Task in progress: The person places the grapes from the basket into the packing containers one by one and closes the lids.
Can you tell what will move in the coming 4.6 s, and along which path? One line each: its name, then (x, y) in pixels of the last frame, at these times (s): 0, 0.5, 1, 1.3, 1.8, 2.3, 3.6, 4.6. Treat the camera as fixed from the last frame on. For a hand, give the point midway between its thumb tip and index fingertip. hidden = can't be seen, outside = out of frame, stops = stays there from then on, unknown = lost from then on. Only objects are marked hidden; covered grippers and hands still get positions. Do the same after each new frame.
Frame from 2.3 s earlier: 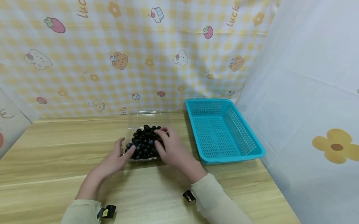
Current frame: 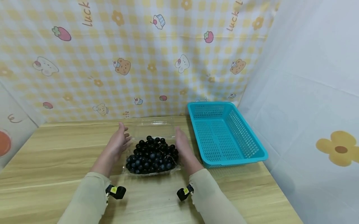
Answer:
left hand: (121, 124) (118, 120) (114, 116) unknown
right hand: (177, 127) (178, 121) (179, 120) (179, 115) (180, 111) (178, 122) (178, 154) (175, 160)

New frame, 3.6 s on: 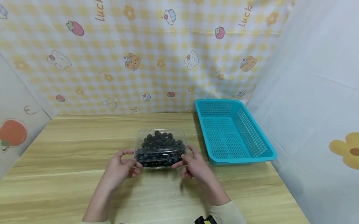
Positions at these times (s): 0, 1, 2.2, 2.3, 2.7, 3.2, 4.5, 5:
left hand: (131, 157) (130, 160) (165, 157) (166, 157) (163, 155) (163, 155) (135, 169) (134, 167)
right hand: (184, 150) (181, 156) (182, 158) (182, 158) (184, 154) (182, 159) stops

